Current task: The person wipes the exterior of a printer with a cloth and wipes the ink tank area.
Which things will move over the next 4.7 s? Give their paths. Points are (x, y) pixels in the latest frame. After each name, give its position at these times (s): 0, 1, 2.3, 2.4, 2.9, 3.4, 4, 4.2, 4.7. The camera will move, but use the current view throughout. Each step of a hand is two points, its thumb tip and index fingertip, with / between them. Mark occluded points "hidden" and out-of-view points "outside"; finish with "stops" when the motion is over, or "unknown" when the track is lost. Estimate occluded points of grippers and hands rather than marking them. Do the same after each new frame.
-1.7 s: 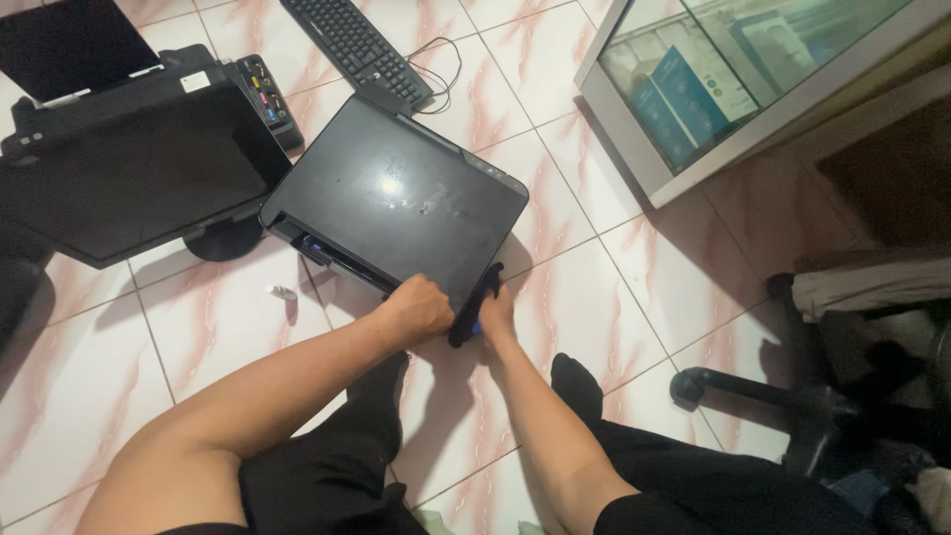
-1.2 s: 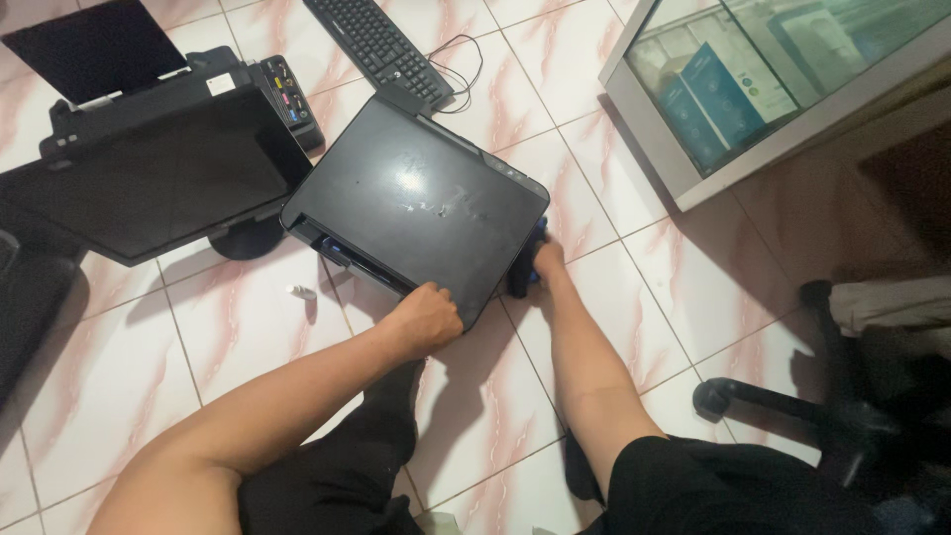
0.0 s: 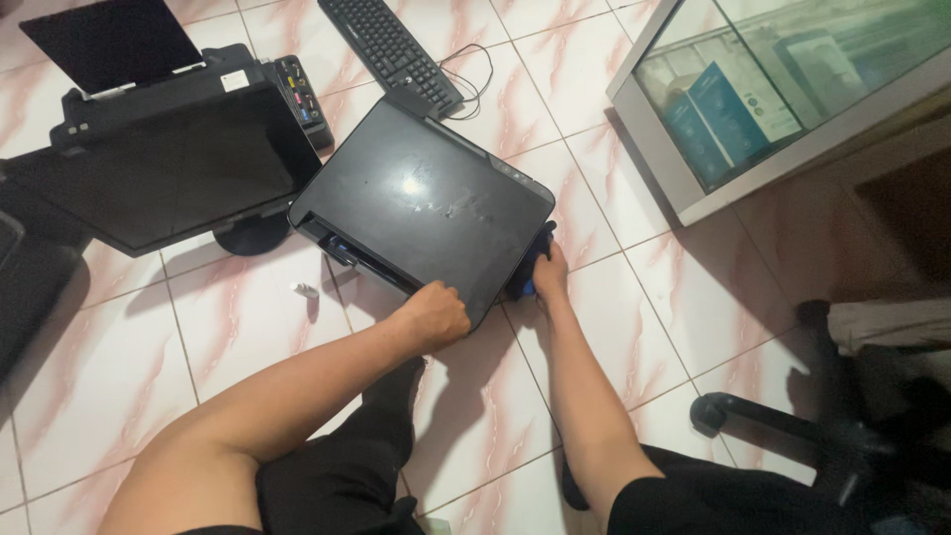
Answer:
black flat-lid printer: (423, 208) (423, 208) (428, 208) (427, 210) (435, 221) (433, 226) (439, 235) (448, 230) (447, 222)
blue cloth: (533, 262) (532, 259) (551, 197) (551, 202) (565, 240) (568, 220) (553, 255) (558, 271) (525, 232)
left hand: (451, 330)/(442, 330) (448, 329)/(439, 328) (372, 274)/(376, 265) (378, 278)/(384, 274) (369, 264)/(374, 273) (358, 261)/(358, 264) (355, 241)/(355, 243) (364, 219)/(366, 223) (368, 208)/(370, 202)
right hand: (542, 253)/(542, 233) (530, 263)/(539, 242) (550, 173)/(547, 166) (547, 174)/(547, 169) (558, 208)/(558, 219) (561, 205)/(558, 200) (541, 227)/(539, 237) (547, 242)/(542, 248) (516, 216)/(529, 202)

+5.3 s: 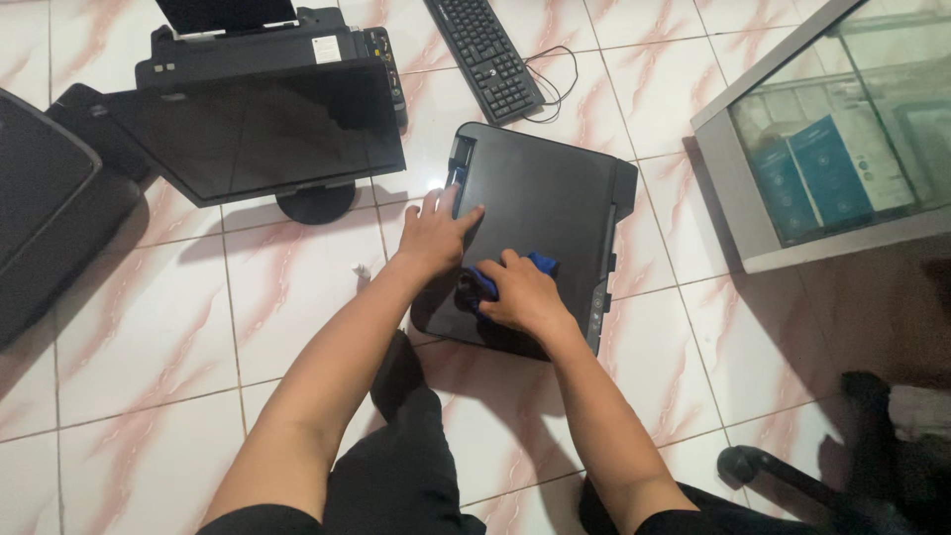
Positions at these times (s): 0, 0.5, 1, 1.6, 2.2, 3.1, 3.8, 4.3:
blue cloth: (502, 279) (493, 263) (530, 149) (519, 324) (591, 164) (583, 199) (558, 325) (686, 333)
left hand: (454, 239)/(479, 210) (433, 232)/(432, 216) (429, 233)/(426, 229) (428, 232)/(425, 230) (430, 241)/(423, 233) (428, 242)/(421, 236) (416, 251)/(413, 249) (553, 360)/(552, 337)
right hand: (485, 308)/(480, 268) (473, 288)/(478, 253) (511, 161)/(500, 134) (530, 378)/(491, 354) (581, 181)/(565, 153) (602, 214)/(584, 188) (579, 349)/(557, 327) (683, 324)/(669, 302)

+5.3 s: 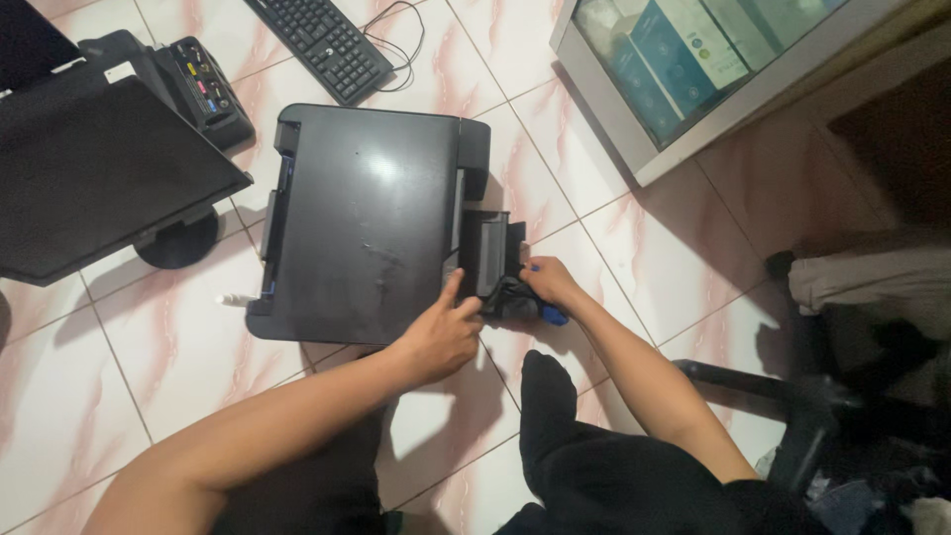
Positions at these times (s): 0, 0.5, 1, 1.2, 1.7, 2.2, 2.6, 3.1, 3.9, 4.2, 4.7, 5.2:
blue cloth: (526, 302) (555, 312) (512, 256) (505, 260) (498, 256) (495, 257) (514, 254) (509, 251) (504, 258) (516, 252) (502, 282) (549, 291)
left hand: (465, 352)/(456, 347) (464, 350)/(455, 342) (446, 333)/(443, 323) (450, 333)/(444, 322) (443, 334)/(438, 327) (442, 333)/(437, 326) (442, 332)/(440, 325) (440, 336)/(434, 330) (442, 337)/(438, 329) (444, 337)/(439, 328) (448, 337)/(448, 328) (445, 352)/(448, 321)
right hand: (522, 276)/(525, 278) (559, 282)/(562, 288) (492, 286)/(498, 251) (469, 309)/(471, 274) (462, 303)/(457, 265) (458, 300)/(457, 260) (485, 284)/(496, 246) (470, 267)/(480, 226) (470, 281)/(470, 244) (480, 270)/(496, 233) (489, 319)/(473, 285) (548, 280)/(547, 262)

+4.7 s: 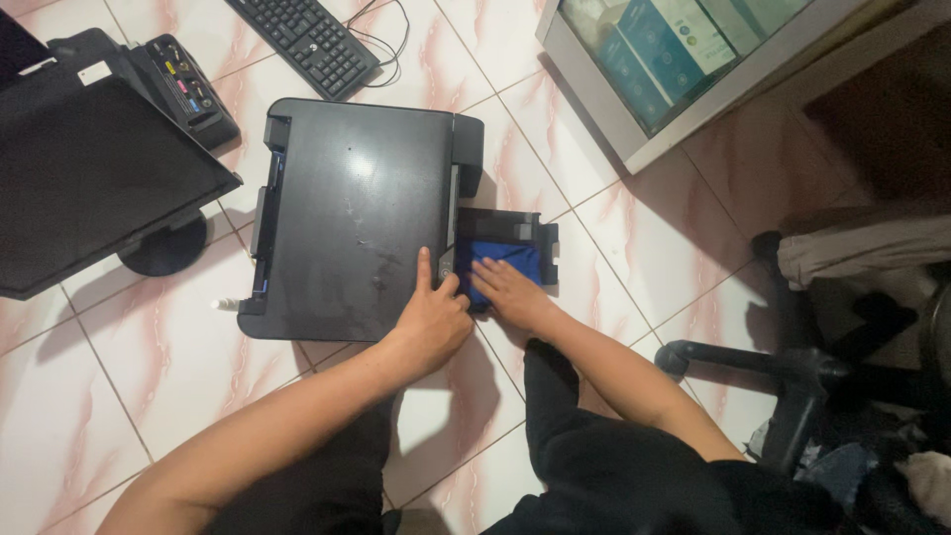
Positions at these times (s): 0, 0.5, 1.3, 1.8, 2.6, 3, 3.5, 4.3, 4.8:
blue cloth: (504, 272) (552, 279) (540, 283) (540, 291) (554, 211) (553, 212) (558, 217) (501, 188) (515, 192)
left hand: (457, 329)/(456, 319) (455, 343)/(456, 312) (535, 257)/(532, 271) (539, 277)/(549, 290) (500, 295)/(501, 293) (497, 292)/(499, 291) (494, 293)/(498, 289) (388, 331)/(421, 306) (354, 322)/(384, 304)
right hand: (492, 309)/(474, 277) (551, 268)/(550, 250) (543, 295)/(550, 252) (548, 291)/(552, 269) (540, 267)/(521, 258) (538, 271)/(520, 267) (538, 280)/(525, 278) (457, 132)/(466, 116) (483, 127)/(486, 125)

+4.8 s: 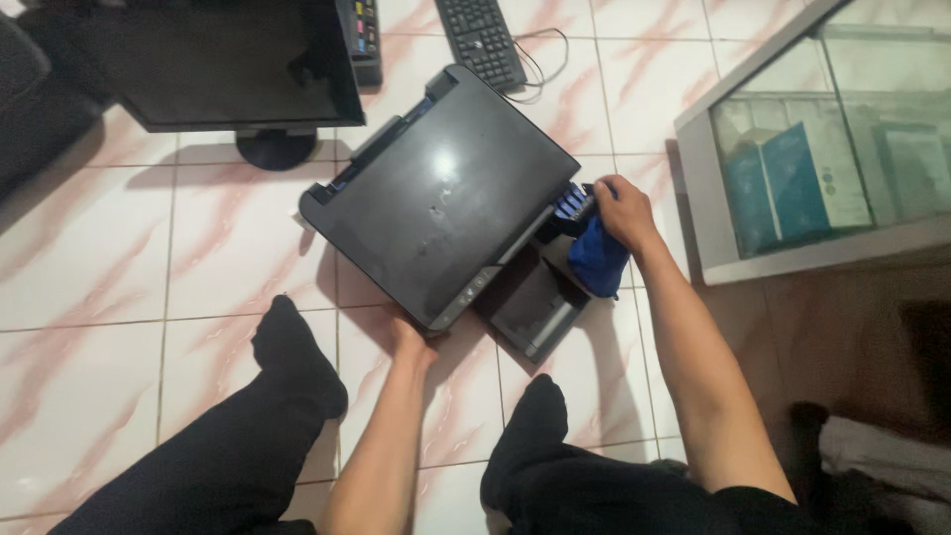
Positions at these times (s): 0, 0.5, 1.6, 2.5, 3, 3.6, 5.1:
black flat-lid printer: (443, 201) (448, 184) (488, 171) stops
blue cloth: (597, 256) (587, 290) (555, 356) (562, 296) (456, 248) (470, 199) (404, 178)
left hand: (396, 297)/(429, 294) (371, 263)/(408, 268) (356, 206)/(391, 217) (411, 283)/(396, 267) (388, 247)/(389, 247) (389, 245)/(386, 248) (382, 147)/(392, 161)
right hand: (599, 186)/(601, 185) (610, 238)/(618, 231) (588, 304)/(604, 302) (580, 282)/(603, 265) (460, 257)/(446, 229) (484, 204)/(508, 158) (440, 196)/(456, 124)

